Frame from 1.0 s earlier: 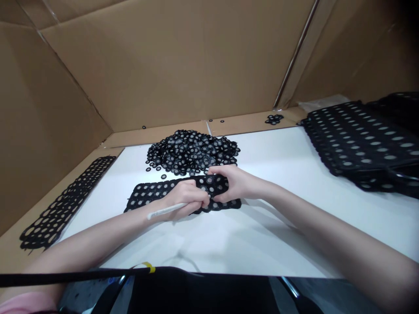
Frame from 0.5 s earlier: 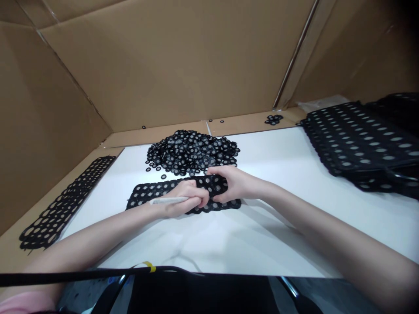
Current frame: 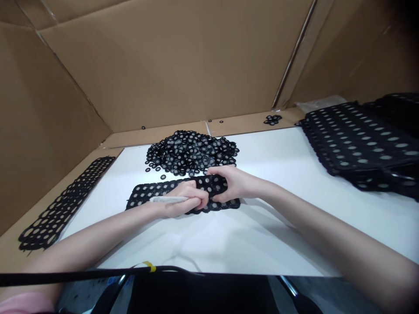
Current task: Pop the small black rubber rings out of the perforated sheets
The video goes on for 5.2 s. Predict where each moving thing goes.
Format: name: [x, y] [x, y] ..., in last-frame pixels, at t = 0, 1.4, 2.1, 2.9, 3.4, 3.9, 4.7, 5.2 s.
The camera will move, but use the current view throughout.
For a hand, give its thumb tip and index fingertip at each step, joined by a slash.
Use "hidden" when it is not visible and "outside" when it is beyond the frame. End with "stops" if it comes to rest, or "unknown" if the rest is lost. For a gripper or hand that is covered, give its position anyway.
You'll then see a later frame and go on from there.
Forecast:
black perforated rubber sheet: [185, 192] [184, 191] [183, 191] [183, 191] [183, 191] [182, 191] [193, 198] [195, 202]
white pen-like tool: [176, 200] [169, 204] [174, 207] [177, 207] [176, 202] [177, 204] [169, 180] [171, 181]
left hand: [199, 199]/[196, 211] [198, 194]/[200, 207] [201, 201]/[204, 212] [201, 203]/[199, 213] [200, 202]/[197, 214] [202, 202]/[198, 215] [192, 183]/[192, 190] [195, 187]/[196, 195]
right hand: [216, 198]/[210, 184] [216, 203]/[207, 180] [217, 204]/[207, 182] [217, 204]/[208, 184] [217, 203]/[210, 184] [217, 204]/[208, 183] [213, 189]/[212, 176] [211, 187]/[212, 182]

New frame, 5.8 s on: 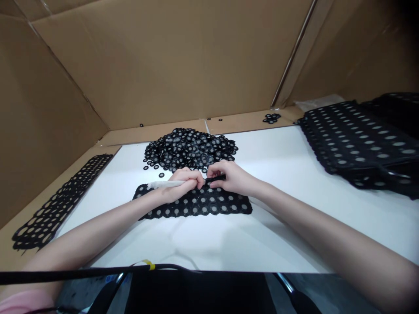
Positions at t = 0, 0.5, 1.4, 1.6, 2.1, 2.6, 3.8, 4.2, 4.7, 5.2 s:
white pen-like tool: [175, 183] [176, 187] [178, 186] [178, 183] [178, 186] [172, 194] [178, 200] [177, 200] [170, 207] [173, 218]
left hand: [194, 181]/[197, 191] [195, 181]/[197, 193] [197, 184]/[194, 194] [196, 183]/[194, 193] [196, 183]/[194, 194] [194, 188]/[195, 199] [199, 196]/[197, 205] [199, 196]/[197, 206] [197, 196]/[199, 207] [201, 204]/[203, 213]
right hand: [211, 185]/[211, 182] [210, 185]/[212, 184] [212, 185]/[214, 184] [210, 187]/[211, 184] [217, 188]/[213, 181] [212, 194]/[215, 187] [216, 193]/[224, 184] [214, 194]/[221, 186] [215, 199]/[217, 186] [217, 201]/[219, 189]

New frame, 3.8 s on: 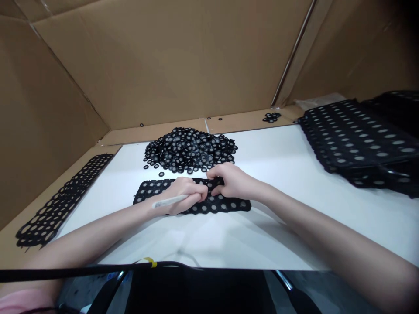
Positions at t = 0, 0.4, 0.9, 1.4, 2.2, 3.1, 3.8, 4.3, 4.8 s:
white pen-like tool: [177, 199] [177, 199] [169, 206] [172, 216] [174, 209] [173, 222] [174, 223] [174, 223] [175, 215]
left hand: [198, 194]/[196, 204] [199, 195]/[196, 205] [196, 195]/[198, 206] [200, 203]/[202, 211] [199, 202]/[197, 212] [200, 206]/[202, 212] [203, 212]/[203, 219] stops
right hand: [215, 191]/[222, 183] [213, 193]/[220, 185] [214, 198]/[216, 185] [216, 200]/[218, 188] [216, 200]/[213, 189] [216, 206]/[213, 189] [218, 208]/[213, 191] stops

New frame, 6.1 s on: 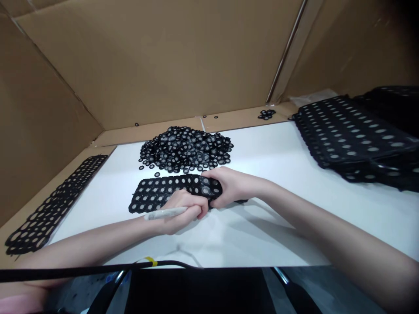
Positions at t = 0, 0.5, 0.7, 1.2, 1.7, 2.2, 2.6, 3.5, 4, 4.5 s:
white pen-like tool: [174, 212] [173, 210] [168, 201] [163, 178] [164, 176] [165, 177] [166, 182] [166, 183] [165, 177] [164, 188]
left hand: [199, 208]/[196, 221] [197, 208]/[196, 222] [194, 205]/[196, 217] [185, 184]/[186, 192] [182, 192]/[181, 200] [187, 172]/[190, 177] [191, 173]/[186, 186] [192, 178]/[182, 191] [191, 173]/[181, 189] [189, 180]/[189, 190]
right hand: [214, 205]/[211, 192] [215, 204]/[209, 191] [213, 204]/[210, 187] [205, 183]/[206, 174] [204, 177]/[201, 177] [199, 177]/[197, 178] [200, 176]/[201, 179] [201, 176]/[202, 179] [200, 177]/[200, 178] [198, 186]/[199, 178]

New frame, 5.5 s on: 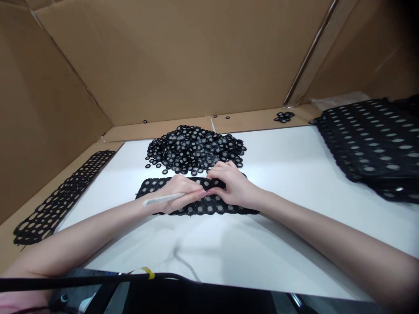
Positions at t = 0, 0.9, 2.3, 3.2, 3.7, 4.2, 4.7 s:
black perforated rubber sheet: [197, 196] [198, 194] [200, 194] [201, 193] [201, 193] [200, 192] [210, 199]
white pen-like tool: [172, 198] [166, 213] [165, 217] [168, 225] [171, 222] [172, 220] [160, 175]
left hand: [204, 192]/[186, 201] [202, 207]/[188, 215] [202, 206]/[189, 216] [207, 220]/[192, 229] [210, 216]/[189, 227] [209, 221]/[187, 229] [187, 172]/[179, 191]
right hand: [207, 189]/[212, 187] [211, 202]/[214, 187] [212, 216]/[210, 194] [218, 213]/[208, 196] [221, 216]/[213, 202] [220, 215]/[211, 199] [229, 220]/[214, 195]

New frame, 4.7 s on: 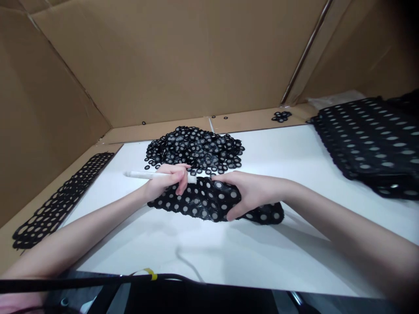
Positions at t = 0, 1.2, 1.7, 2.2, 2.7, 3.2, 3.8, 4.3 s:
white pen-like tool: [159, 176] [166, 174] [166, 178] [174, 189] [177, 193] [175, 190] [172, 206] [174, 201]
left hand: [186, 173]/[179, 193] [198, 173]/[188, 188] [199, 179]/[192, 193] [201, 183]/[198, 195] [204, 186]/[191, 198] [203, 186]/[190, 200] [205, 199]/[190, 209] [205, 193]/[190, 207]
right hand: [228, 220]/[213, 196] [210, 187]/[212, 187] [211, 185]/[209, 184] [210, 183]/[213, 186] [212, 183]/[214, 188] [212, 186]/[214, 187] [213, 194]/[217, 193] [213, 194]/[213, 191]

